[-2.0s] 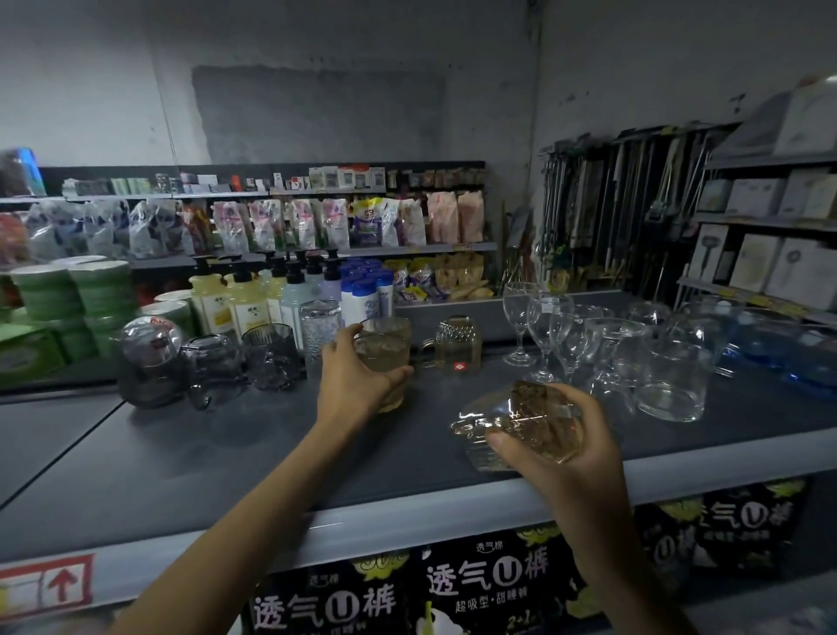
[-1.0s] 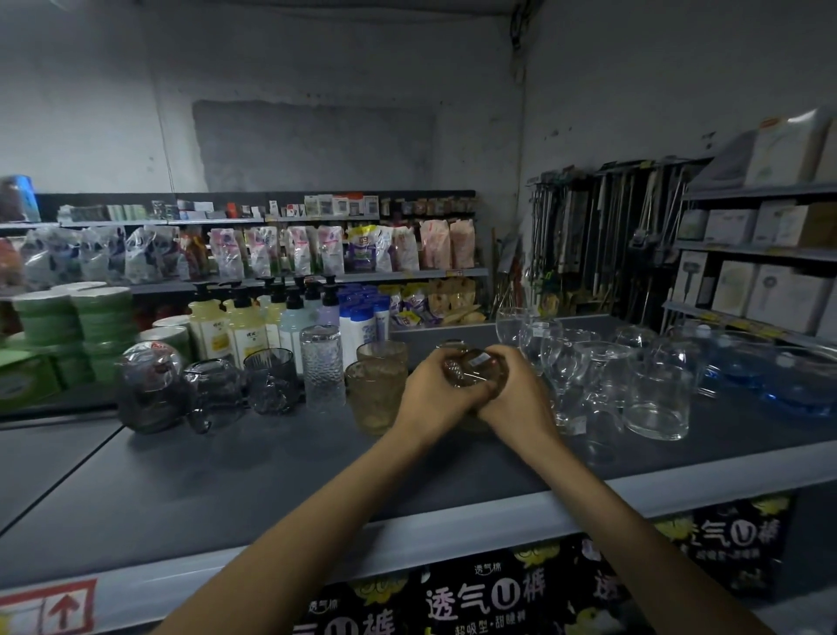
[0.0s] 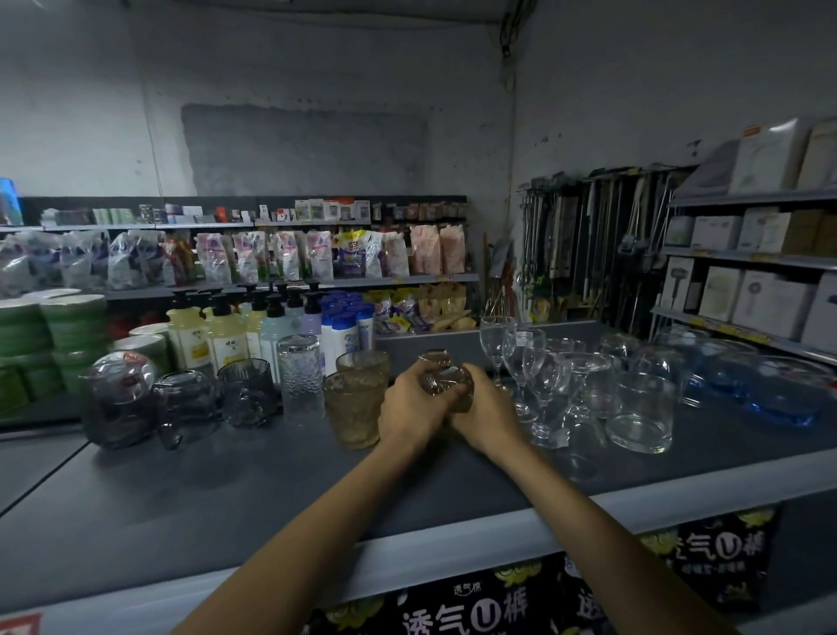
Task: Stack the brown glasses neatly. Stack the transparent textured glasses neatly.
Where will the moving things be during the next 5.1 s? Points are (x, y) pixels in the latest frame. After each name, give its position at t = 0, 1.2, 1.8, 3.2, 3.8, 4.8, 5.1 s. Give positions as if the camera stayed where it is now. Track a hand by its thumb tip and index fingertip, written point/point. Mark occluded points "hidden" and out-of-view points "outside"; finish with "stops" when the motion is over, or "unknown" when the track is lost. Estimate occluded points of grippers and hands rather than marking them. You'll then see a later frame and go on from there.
tall clear textured glass: hidden outside outside outside (247, 415) (285, 400) (277, 404)
amber textured glass mug: hidden outside outside outside (310, 476) (346, 464) (352, 471)
left hand: (471, 385)/(449, 361) outside outside outside (282, 426)/(245, 378) (310, 402)/(267, 376) (285, 390)/(247, 367)
right hand: (437, 411)/(450, 376) outside outside outside/(7, 433) (329, 486)/(387, 431) (337, 495)/(390, 427) (341, 505)/(396, 431)

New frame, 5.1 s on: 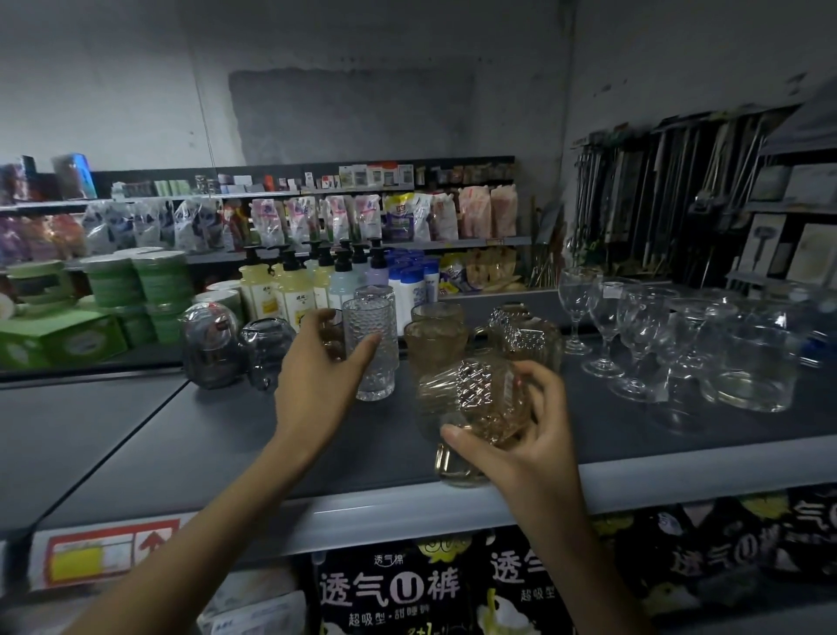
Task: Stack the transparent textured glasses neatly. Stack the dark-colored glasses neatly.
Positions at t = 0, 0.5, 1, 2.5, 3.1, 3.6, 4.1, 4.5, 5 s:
amber textured glass mug: (473, 403) (576, 397) (564, 378) hidden hidden hidden hidden hidden (566, 382)
ribbed smoky glass mug: hidden hidden hidden outside outside outside outside outside (30, 413)
left hand: (379, 331)/(338, 310) (546, 434)/(536, 372) (577, 434)/(547, 373) outside outside outside outside outside outside
right hand: (447, 441)/(499, 373) (536, 408)/(589, 357) (527, 384)/(571, 352) outside outside outside outside outside outside/(54, 364)

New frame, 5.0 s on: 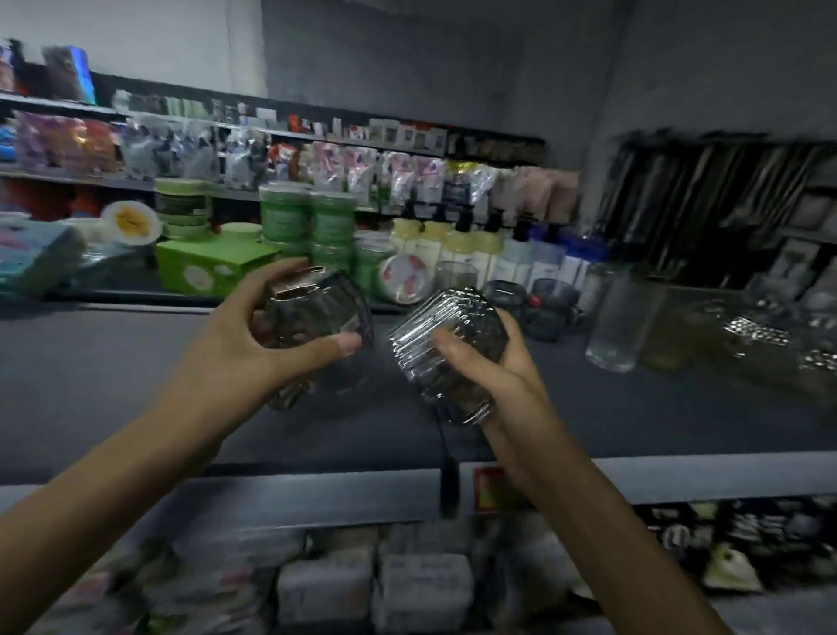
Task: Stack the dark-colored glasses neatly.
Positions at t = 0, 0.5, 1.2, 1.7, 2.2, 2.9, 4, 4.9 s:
smooth smoky glass mug: (318, 327) (567, 343) (533, 346) (535, 359) (608, 364) (655, 361) (603, 364) (565, 352)
ribbed smoky glass mug: (449, 351) (640, 379) (588, 357) (617, 362) (665, 378) (723, 384) (588, 345) (584, 344)
left hand: (352, 345)/(319, 260) (556, 366)/(502, 308) (537, 365)/(479, 310) (542, 373)/(492, 315) (607, 367)/(557, 316) (629, 357)/(597, 334) (576, 364)/(536, 330) (541, 366)/(512, 324)
right hand: (432, 341)/(458, 306) (642, 376)/(645, 344) (562, 375)/(582, 316) (583, 375)/(634, 332) (647, 385)/(671, 349) (738, 382)/(721, 342) (575, 359)/(599, 307) (574, 347)/(608, 305)

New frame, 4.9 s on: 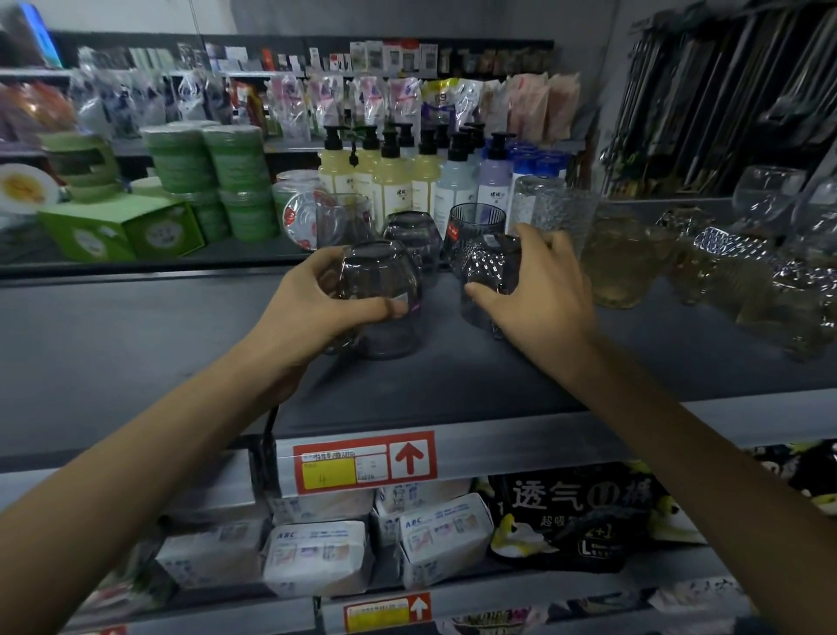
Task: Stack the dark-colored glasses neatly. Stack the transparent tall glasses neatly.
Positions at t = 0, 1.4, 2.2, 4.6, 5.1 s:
smooth smoky glass mug: (379, 296) (417, 280) hidden (423, 281) (423, 281)
left hand: (401, 313)/(380, 263) (459, 307)/(391, 245) outside unknown
right hand: (469, 285)/(518, 228) (503, 311)/(511, 271) outside unknown

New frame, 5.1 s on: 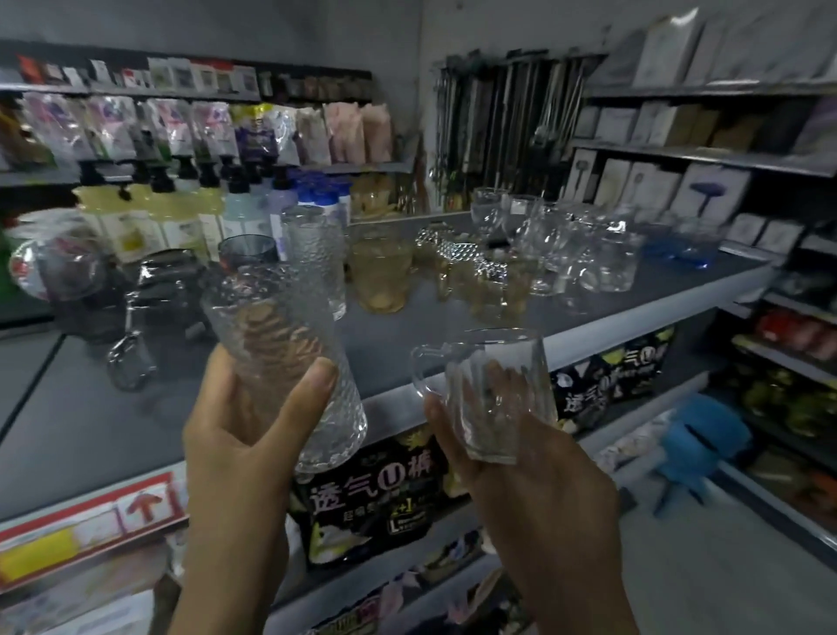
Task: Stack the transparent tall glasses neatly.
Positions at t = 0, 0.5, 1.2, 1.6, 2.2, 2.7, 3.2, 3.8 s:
tall clear textured glass: hidden (543, 313) (709, 267) (716, 260) (691, 269) (675, 274) (596, 306) (380, 311)
clear glass mug: hidden (692, 330) (770, 231) (691, 237) (670, 242) (707, 240) (756, 220) hidden

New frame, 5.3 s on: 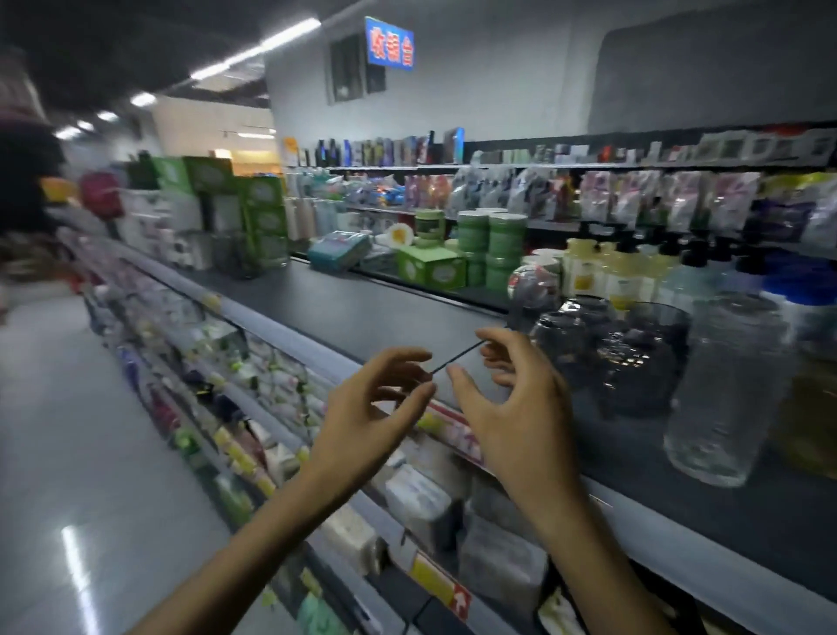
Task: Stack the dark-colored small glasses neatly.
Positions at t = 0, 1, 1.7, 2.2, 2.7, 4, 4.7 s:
small smoky glass tumbler: hidden (215, 247) (226, 225) (306, 258) (437, 302) (436, 266) (436, 266)
small smoky glass tumbler: hidden (230, 245) (250, 231) (346, 299) (448, 354) (459, 336) (474, 321)
left hand: (432, 384)/(432, 359) (216, 254)/(211, 225) (239, 233)/(220, 228) (309, 269)/(307, 266) (457, 310)/(439, 299) (438, 281)/(455, 265) (474, 331)/(475, 293)
right hand: (453, 368)/(475, 332) (211, 263)/(232, 227) (229, 238)/(255, 223) (316, 305)/(381, 258) (411, 362)/(481, 330) (420, 346)/(481, 310) (458, 339)/(505, 307)

